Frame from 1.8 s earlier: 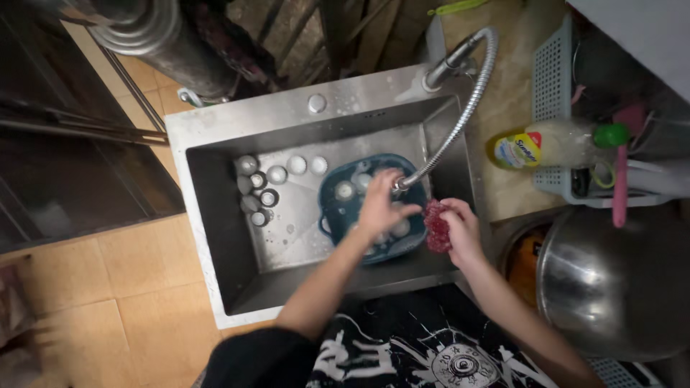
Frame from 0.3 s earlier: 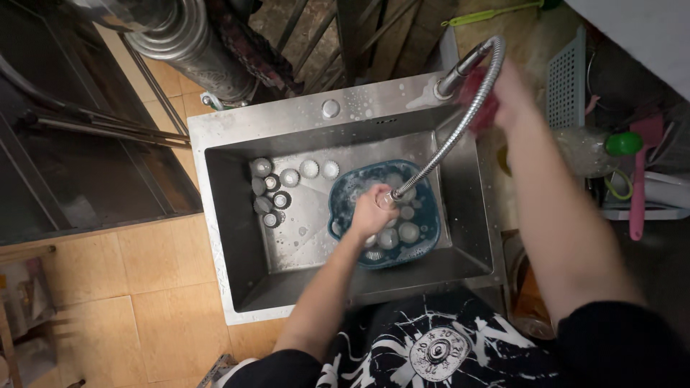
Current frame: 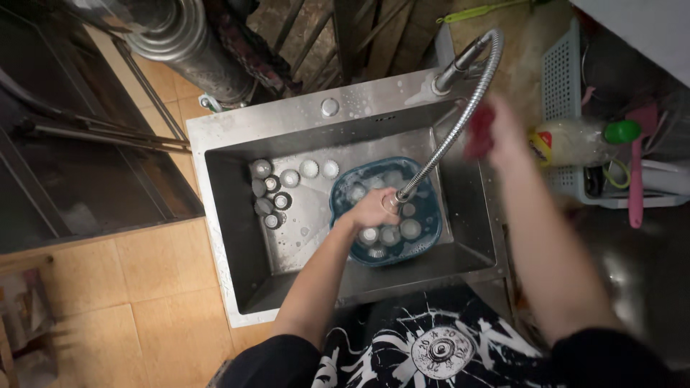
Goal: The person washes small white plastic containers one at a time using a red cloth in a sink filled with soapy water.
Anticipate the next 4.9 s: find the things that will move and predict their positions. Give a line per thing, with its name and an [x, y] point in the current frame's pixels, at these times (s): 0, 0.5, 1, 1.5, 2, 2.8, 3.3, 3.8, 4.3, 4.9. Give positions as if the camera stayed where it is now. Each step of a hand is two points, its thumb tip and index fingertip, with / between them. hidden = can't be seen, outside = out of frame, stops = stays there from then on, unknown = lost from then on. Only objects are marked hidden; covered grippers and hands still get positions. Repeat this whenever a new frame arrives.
red mesh cloth: [479, 130] [450, 220] [436, 228] [433, 219] [429, 226] [438, 242] [397, 239] [341, 225] [328, 240] [377, 251]
flexible chrome faucet hose: [470, 111] [474, 107] [470, 110] [468, 114] [468, 123] [455, 115] stops
small white fluted cup: hidden hidden hidden hidden hidden hidden [354, 218] [336, 218] [314, 218] [310, 189]
left hand: [399, 222]/[402, 200] [383, 216]/[360, 197] [371, 186]/[406, 203] [367, 197]/[363, 194] [361, 180]/[383, 193] [364, 220]/[365, 219] [350, 220]/[341, 216] [317, 219]/[332, 218] [301, 225]/[304, 215] [303, 211]/[312, 216]
right hand: [493, 93]/[481, 103] [453, 212]/[454, 196] [439, 214]/[437, 206] [433, 202]/[430, 195] [428, 211]/[425, 204] [438, 227]/[436, 220] [404, 220]/[400, 214] [333, 233]/[329, 227] [314, 229]/[315, 220] [374, 227]/[371, 231]

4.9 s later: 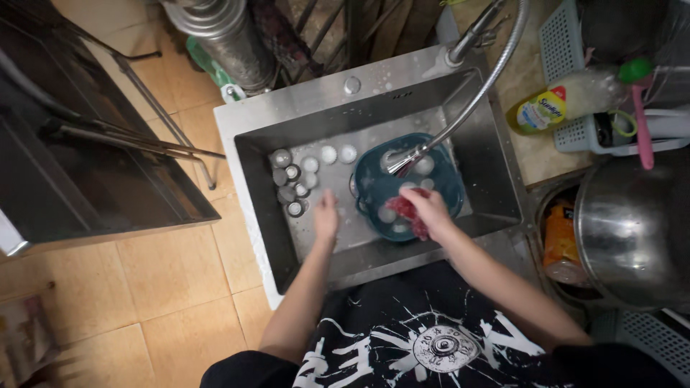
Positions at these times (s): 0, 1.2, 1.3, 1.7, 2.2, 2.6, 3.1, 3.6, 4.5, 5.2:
red mesh cloth: [409, 214] [464, 192] [464, 192] [441, 185] [433, 186] [454, 174] [461, 169] [439, 185] hidden [378, 182]
left hand: [328, 189]/[335, 195] [392, 202]/[382, 195] [389, 202]/[383, 192] [376, 186]/[372, 180] [379, 175]/[359, 168] [391, 174]/[380, 169] [388, 185]/[381, 182] [369, 186]/[364, 181] [352, 176]/[363, 167] [358, 188]/[355, 201]
right hand: [404, 191]/[400, 197] [457, 173]/[453, 178] [456, 172]/[451, 177] [435, 166]/[429, 171] [435, 170]/[424, 177] [445, 169]/[452, 167] [449, 168]/[450, 153] [430, 178]/[428, 173] [368, 188]/[364, 179] [361, 184]/[363, 176]

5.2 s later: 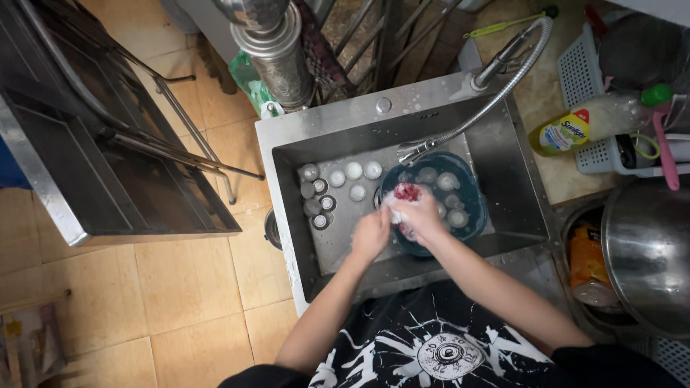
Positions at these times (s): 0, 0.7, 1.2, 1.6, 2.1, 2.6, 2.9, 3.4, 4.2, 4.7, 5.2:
red mesh cloth: [406, 202] [475, 208] [489, 203] [483, 206] [443, 200] [424, 198] [410, 196] [379, 205] [463, 206] [481, 202] [477, 201]
small white fluted cup: [394, 213] [328, 179] [328, 179] [328, 179] [328, 179] [328, 179] [328, 179] [328, 179] hidden hidden hidden
small white fluted cup: hidden hidden hidden [399, 201] [414, 200] [399, 197] [390, 195] [371, 209] [331, 183] stops
left hand: [385, 207]/[381, 219] [413, 219]/[408, 210] [414, 231]/[411, 220] [415, 231]/[409, 210] [428, 192]/[416, 192] [395, 183]/[413, 180] [376, 189]/[390, 185] [379, 215]/[388, 232] [420, 209]/[414, 200] [409, 202]/[408, 189] [397, 198]/[399, 192]
right hand: [390, 202]/[392, 195] [466, 201]/[467, 199] [477, 198]/[476, 193] [472, 202]/[469, 197] [444, 195]/[441, 192] [412, 194]/[406, 198] [395, 204]/[395, 201] [378, 194]/[364, 196] [460, 199]/[453, 192] [478, 199]/[470, 192] [473, 199]/[465, 191]

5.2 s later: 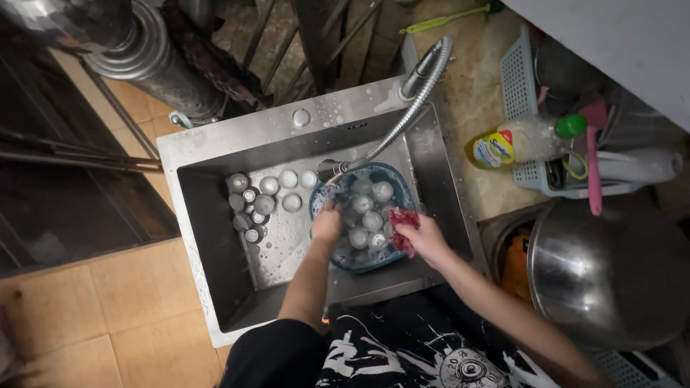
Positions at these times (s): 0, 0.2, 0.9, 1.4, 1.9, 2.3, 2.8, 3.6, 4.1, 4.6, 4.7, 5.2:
red mesh cloth: [403, 228] [399, 233] [405, 242] [382, 230] [322, 224] [332, 249] [314, 234] [297, 242] [356, 232] [418, 236] [421, 239] [404, 235]
small white fluted cup: hidden hidden hidden [343, 217] [336, 223] [330, 228] [322, 235] [311, 227] [270, 225] [236, 223] stops
left hand: [336, 216]/[340, 209] [338, 204]/[339, 202] [365, 242]/[357, 227] [349, 222]/[331, 222] [306, 221]/[318, 212] [301, 230]/[312, 226] [294, 249]/[291, 256] [291, 251]/[294, 266] [267, 217]/[268, 214] [355, 244]/[353, 225] [351, 237]/[352, 232] [351, 224]/[348, 227]
right hand: [399, 227]/[393, 218] [395, 230]/[390, 222] [399, 239]/[395, 230] [379, 227]/[373, 218] [327, 240]/[322, 226] [327, 228]/[325, 238] [301, 242]/[302, 227] [284, 265]/[289, 232] [348, 229]/[352, 216] [412, 233]/[414, 221] [415, 234]/[416, 223] [406, 220]/[398, 220]

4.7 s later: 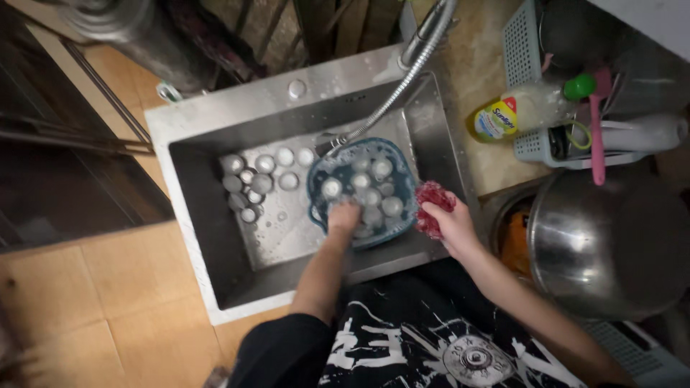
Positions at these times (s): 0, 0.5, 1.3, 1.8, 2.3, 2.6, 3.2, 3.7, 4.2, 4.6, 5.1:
red mesh cloth: [432, 208] [415, 205] [356, 187] [326, 222] [306, 218] [334, 207] [433, 199] [420, 192] [356, 206] [349, 237] [346, 233]
small white fluted cup: hidden [354, 190] [354, 203] [302, 234] [296, 220] [264, 188] [270, 156] stops
small white fluted cup: hidden hidden hidden hidden hidden hidden hidden [361, 194] [341, 205] [332, 208] [319, 212]
left hand: [356, 213]/[357, 208] [358, 198]/[356, 201] [327, 197]/[333, 179] [289, 232]/[297, 215] [298, 217]/[308, 230] [275, 191]/[286, 199] [360, 186]/[359, 181] [367, 200]/[359, 197] [338, 194]/[347, 183] [324, 206]/[333, 194] [332, 221]/[315, 197]
right hand: [426, 204]/[426, 193] [416, 189]/[408, 190] [341, 210]/[343, 201] [308, 234]/[310, 214] [294, 225]/[298, 210] [323, 209]/[326, 200] [424, 196]/[425, 191] [411, 190]/[411, 183] [346, 206]/[342, 204] [334, 196]/[324, 198] [332, 200]/[328, 199]

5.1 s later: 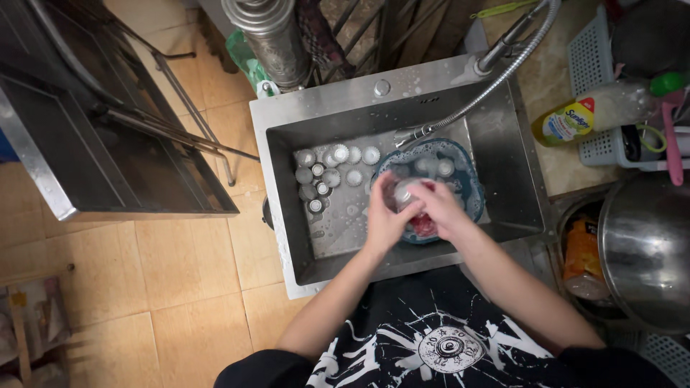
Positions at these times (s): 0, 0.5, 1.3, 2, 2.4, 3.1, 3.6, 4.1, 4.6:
red mesh cloth: [423, 219] [414, 187] [418, 198] [482, 209] [472, 199] [435, 194] [392, 182] [390, 206] [394, 215]
small white fluted cup: [405, 193] [386, 199] [357, 184] [338, 174] stops
small white fluted cup: hidden hidden hidden hidden [393, 199] [417, 184] [402, 194] [384, 206] [362, 182]
left hand: [417, 202]/[400, 180] [384, 192]/[389, 188] [329, 174]/[346, 192] [413, 216]/[410, 214] [399, 213]/[399, 213] [415, 189]/[413, 177] [383, 179]/[397, 171] [369, 192]/[372, 179] [359, 184]/[365, 205]
right hand: [413, 186]/[405, 186] [403, 188]/[405, 182] [404, 197]/[404, 191] [480, 200]/[478, 191] [471, 190]/[466, 184] [431, 192]/[439, 187] [384, 197]/[390, 196] [380, 200]/[379, 186] [386, 207]/[383, 200]

